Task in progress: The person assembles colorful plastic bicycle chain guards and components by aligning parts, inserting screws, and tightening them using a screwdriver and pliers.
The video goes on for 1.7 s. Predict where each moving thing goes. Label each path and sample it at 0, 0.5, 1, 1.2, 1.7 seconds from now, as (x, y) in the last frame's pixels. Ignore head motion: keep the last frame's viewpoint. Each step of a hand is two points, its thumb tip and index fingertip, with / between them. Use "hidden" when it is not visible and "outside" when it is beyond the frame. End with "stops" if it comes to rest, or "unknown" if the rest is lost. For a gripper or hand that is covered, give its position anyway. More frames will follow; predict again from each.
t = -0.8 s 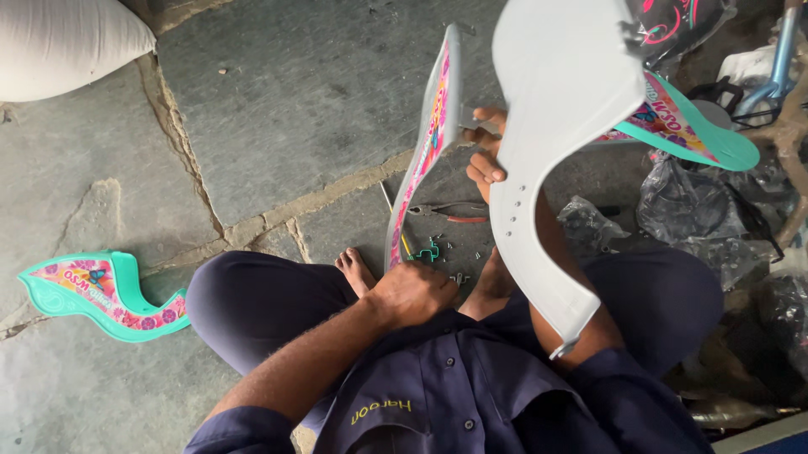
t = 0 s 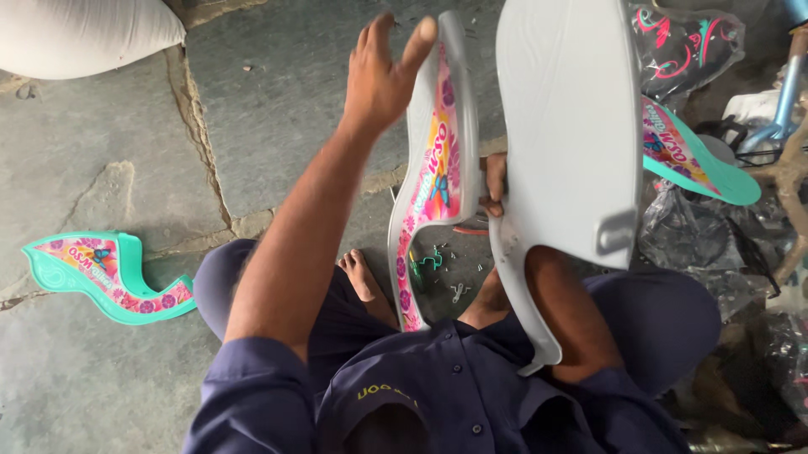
gray chain guard half with pink floral sticker: (437, 164) (405, 124) (350, 217) (348, 220) (357, 222)
gray stickered chain guard half with mounting tabs: (562, 158) (537, 149) (451, 167) (434, 175) (435, 193)
left hand: (431, 31)/(386, 8) (350, 15)/(354, 16) (315, 133)/(326, 143) (301, 123)/(317, 143) (321, 128)/(343, 151)
right hand: (537, 156)/(506, 183) (513, 165)/(498, 175) (491, 168)/(471, 154) (475, 163)/(461, 153) (429, 174)/(428, 198)

